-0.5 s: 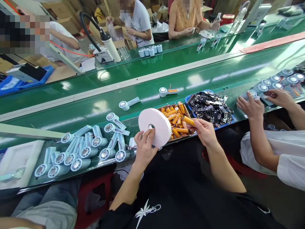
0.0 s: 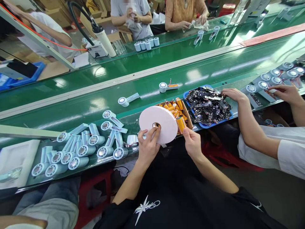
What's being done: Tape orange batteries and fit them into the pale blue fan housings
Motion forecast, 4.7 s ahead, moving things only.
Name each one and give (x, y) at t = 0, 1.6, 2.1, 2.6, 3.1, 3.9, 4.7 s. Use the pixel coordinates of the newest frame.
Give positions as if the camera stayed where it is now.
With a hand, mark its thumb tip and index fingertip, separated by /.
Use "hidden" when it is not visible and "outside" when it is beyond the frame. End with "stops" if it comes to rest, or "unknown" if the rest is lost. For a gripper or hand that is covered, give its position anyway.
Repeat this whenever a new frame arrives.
white tape roll: (158, 125) (165, 121) (165, 121) (165, 121) (165, 121) (141, 126) (148, 130)
orange battery: (181, 125) (149, 87) (143, 93) (146, 92) (149, 91) stops
pale blue fan housing: (128, 100) (142, 100) (146, 99) (145, 98) (144, 95) stops
left hand: (155, 140)/(160, 128) (139, 102)/(141, 102) (143, 95)/(144, 95) (148, 94)/(147, 92) (161, 116)/(163, 105) (146, 140)/(140, 127) (143, 146)/(148, 133)
right hand: (184, 128)/(178, 127) (152, 91)/(152, 82) (146, 96)/(145, 92) (143, 100)/(147, 100) (187, 102)/(185, 104) (171, 133)/(171, 129) (169, 127)/(168, 117)

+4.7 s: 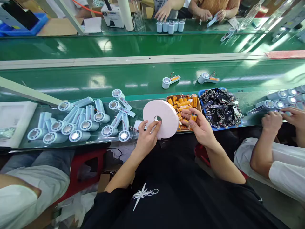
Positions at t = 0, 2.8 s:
white tape roll: (161, 119) (167, 116)
orange battery: (192, 120) (155, 94)
left hand: (152, 133)/(161, 122) (130, 89)/(137, 90)
right hand: (189, 120)/(188, 110) (147, 86)/(152, 85)

